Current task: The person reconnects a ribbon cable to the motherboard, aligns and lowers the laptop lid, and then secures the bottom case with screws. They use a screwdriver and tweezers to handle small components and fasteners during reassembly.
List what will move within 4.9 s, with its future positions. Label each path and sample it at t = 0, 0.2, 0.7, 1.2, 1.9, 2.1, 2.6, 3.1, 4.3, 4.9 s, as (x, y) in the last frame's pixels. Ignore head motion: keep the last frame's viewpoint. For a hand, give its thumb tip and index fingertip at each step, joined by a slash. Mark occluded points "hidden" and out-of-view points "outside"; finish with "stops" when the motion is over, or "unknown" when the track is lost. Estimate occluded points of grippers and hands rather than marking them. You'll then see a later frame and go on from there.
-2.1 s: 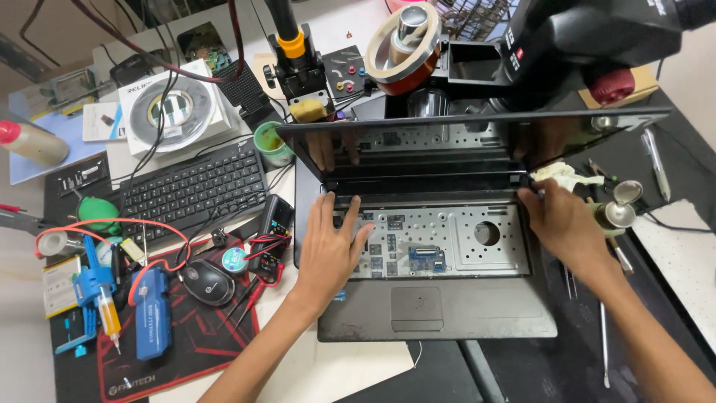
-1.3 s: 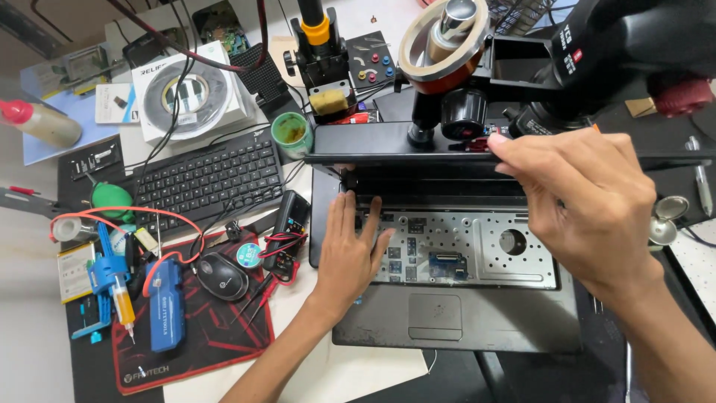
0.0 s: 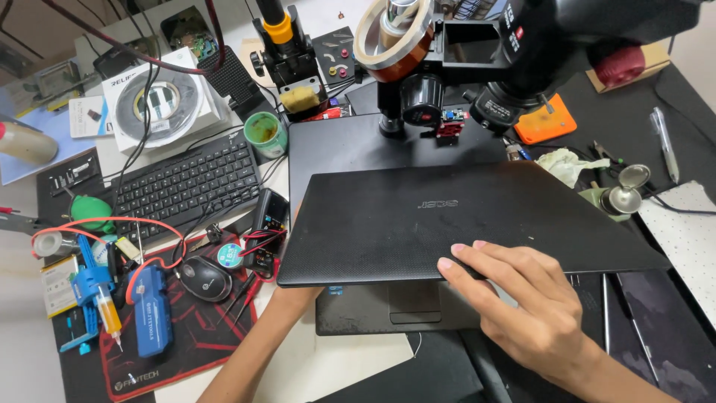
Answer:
black Acer laptop: (447, 235) (446, 248) (448, 254) (447, 252) (446, 251) (443, 251) (441, 254) (437, 256) (437, 257) (476, 186)
left hand: (347, 245)/(337, 210) (343, 248)/(334, 211) (334, 252)/(338, 216) (313, 189)/(326, 191) (330, 181)/(334, 197) (332, 181)/(334, 196) (335, 183)/(333, 190) (333, 184)/(331, 188) (344, 198)/(334, 188) (296, 209)/(256, 177)
right hand: (479, 278)/(452, 261) (476, 307)/(448, 294) (474, 342)/(457, 326) (464, 346)/(456, 328) (457, 344)/(451, 328) (455, 342)/(447, 326) (461, 341)/(439, 329) (441, 352)/(432, 328) (536, 239)/(549, 225) (663, 248)/outside

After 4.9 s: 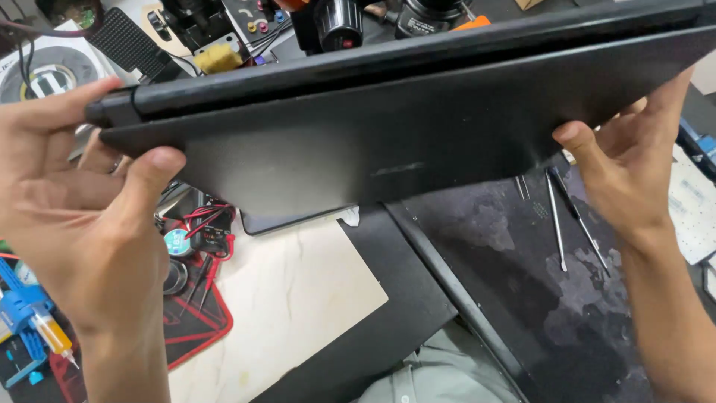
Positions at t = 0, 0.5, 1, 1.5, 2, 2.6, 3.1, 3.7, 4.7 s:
black Acer laptop: (397, 118) (392, 191) (381, 189) (370, 184) (368, 179) (371, 168) (366, 180) stops
black screwdriver with blue cap: (577, 218) (577, 218) (577, 218) (577, 218) (577, 218) (577, 218) (656, 194) (644, 146) (415, 168)
left hand: (180, 147)/(117, 114) (187, 244)/(152, 240) (221, 251)/(217, 254) (244, 259)/(235, 263) (272, 262)/(262, 258) (368, 260)/(345, 238) (499, 220)/(490, 206) (507, 186)/(505, 184) (385, 196)/(378, 180)
right hand: (552, 127)/(635, 48) (508, 178)/(565, 139) (487, 192)/(512, 171) (488, 200)/(493, 172) (497, 200)/(466, 174) (584, 167)/(582, 152) (603, 213)/(604, 196) (576, 172)/(581, 155) (396, 191)/(383, 187)

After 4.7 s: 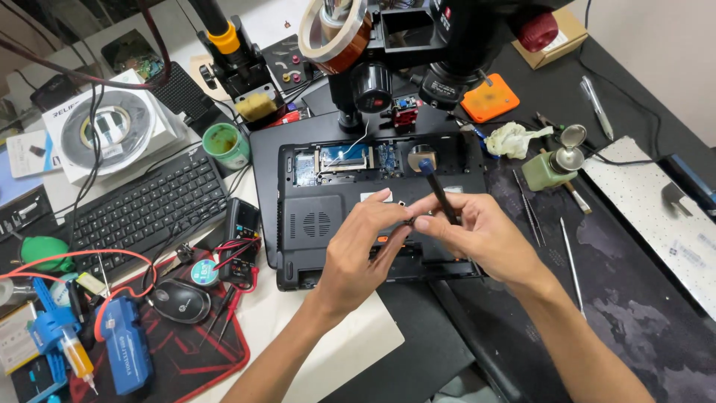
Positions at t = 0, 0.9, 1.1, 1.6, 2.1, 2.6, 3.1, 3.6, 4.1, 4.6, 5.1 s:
black screwdriver with blue cap: (446, 207) (429, 204) (425, 204) (421, 205) (414, 201) (417, 176) (410, 129) (429, 134) stops
tiny screw: (408, 222) (403, 204) (402, 204) (401, 203) (392, 197) (384, 192) (377, 187) (372, 181) stops
left hand: (410, 227)/(406, 212) (398, 217)/(394, 210) (395, 216)/(391, 210) (392, 216)/(391, 206) (374, 202)/(368, 195) (374, 195)/(374, 187) (366, 189)/(372, 184) (361, 184)/(370, 185) (360, 183)/(370, 186) (360, 183)/(370, 187) (356, 178)/(364, 166)
right hand: (421, 223)/(407, 219) (413, 210)/(408, 216) (412, 208)/(407, 215) (410, 205)/(407, 211) (411, 204)/(424, 197) (420, 192)/(431, 176) (461, 137)/(476, 113) (470, 144)/(485, 119) (468, 146)/(479, 124) (464, 147)/(474, 126) (463, 146)/(479, 117)

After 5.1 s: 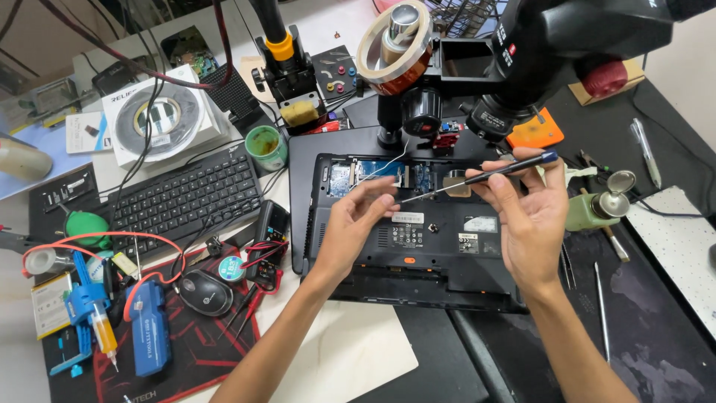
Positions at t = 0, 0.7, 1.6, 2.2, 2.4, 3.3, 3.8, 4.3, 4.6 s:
black Acer laptop: (414, 231) (396, 228) (366, 236) (368, 232) (369, 231) (371, 231) (369, 229) (368, 226) (360, 223)
black screwdriver with blue cap: (483, 177) (447, 192) (264, 275) (251, 277) (255, 279) (264, 275) (257, 272) (260, 275) (275, 249)
tiny screw: (398, 201) (369, 234) hidden hidden hidden hidden hidden hidden hidden
left hand: (385, 197)/(393, 186) (291, 276)/(286, 261) (312, 294)/(292, 271) (310, 291)/(293, 271) (310, 291)/(294, 270) (311, 288)/(293, 267) (310, 289)/(294, 268) (310, 287)/(292, 265) (308, 288)/(286, 263)
right hand: (497, 178)/(516, 152) (460, 190)/(513, 154) (281, 279)/(265, 262) (261, 282)/(253, 262) (267, 288)/(261, 267) (273, 287)/(274, 258) (266, 288)/(256, 266) (273, 280)/(258, 257) (290, 244)/(290, 217)

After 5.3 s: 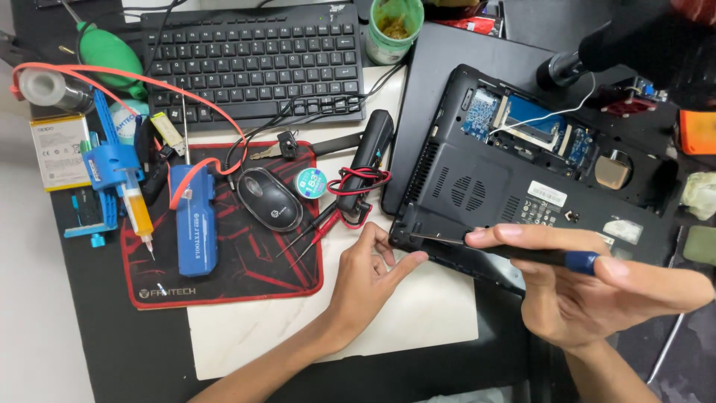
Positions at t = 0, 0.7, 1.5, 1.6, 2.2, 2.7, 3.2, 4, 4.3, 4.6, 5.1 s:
black screwdriver with blue cap: (509, 251) (495, 162) (535, 232) (538, 230) (481, 239) (461, 250) (455, 256) (454, 255) (460, 257) (466, 258) (451, 263)
left hand: (421, 258)/(389, 248) (411, 259)/(391, 253) (416, 240)/(386, 249) (415, 240)/(385, 249) (416, 240)/(390, 248) (420, 244)/(392, 251) (415, 241)/(393, 250) (417, 242)/(392, 250) (416, 238)/(393, 248) stops
right hand: (530, 250)/(576, 230) (489, 178)/(480, 137) (435, 245)/(419, 190) (443, 244)/(432, 191) (494, 231)/(559, 219) (461, 247)/(514, 247) (451, 264)/(486, 248) (453, 265)/(483, 242) (464, 264)/(501, 249) (458, 265)/(507, 249) (447, 270)/(495, 260)

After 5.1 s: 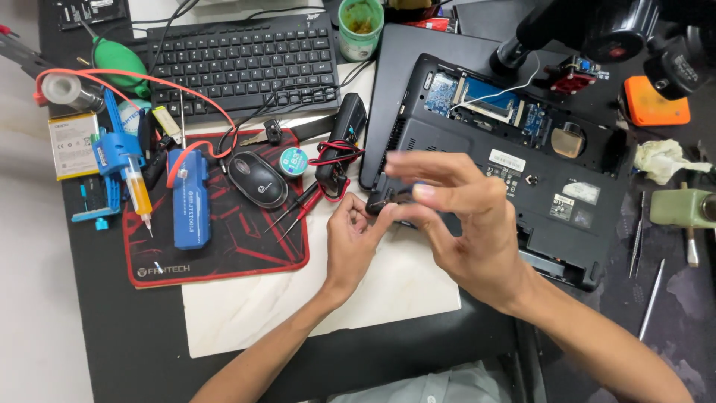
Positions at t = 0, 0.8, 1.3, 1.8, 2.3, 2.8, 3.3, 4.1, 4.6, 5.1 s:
black Acer laptop: (498, 170) (502, 169) (506, 170) (512, 169) (518, 170) (518, 170) (520, 173) (527, 174) (522, 188) (522, 188)
black screwdriver with blue cap: (403, 196) (409, 188) (410, 178) (408, 196) (420, 188) (415, 187) (412, 198) (450, 180) (653, 185) outside
left hand: (392, 207)/(369, 219) (391, 206)/(369, 217) (393, 204)/(370, 213) (391, 207)/(370, 214) (392, 207)/(375, 212) (391, 205)/(377, 211) (394, 205)/(383, 206) (399, 203)/(377, 214) (413, 215)/(372, 208) (522, 200)/(517, 190)
right hand: (405, 209)/(432, 182) (409, 199)/(442, 172) (400, 206)/(438, 178) (406, 212)/(444, 186) (404, 216)/(438, 188) (408, 211)/(426, 187) (411, 226)/(429, 206) (430, 213)/(475, 182) (654, 192)/outside outside

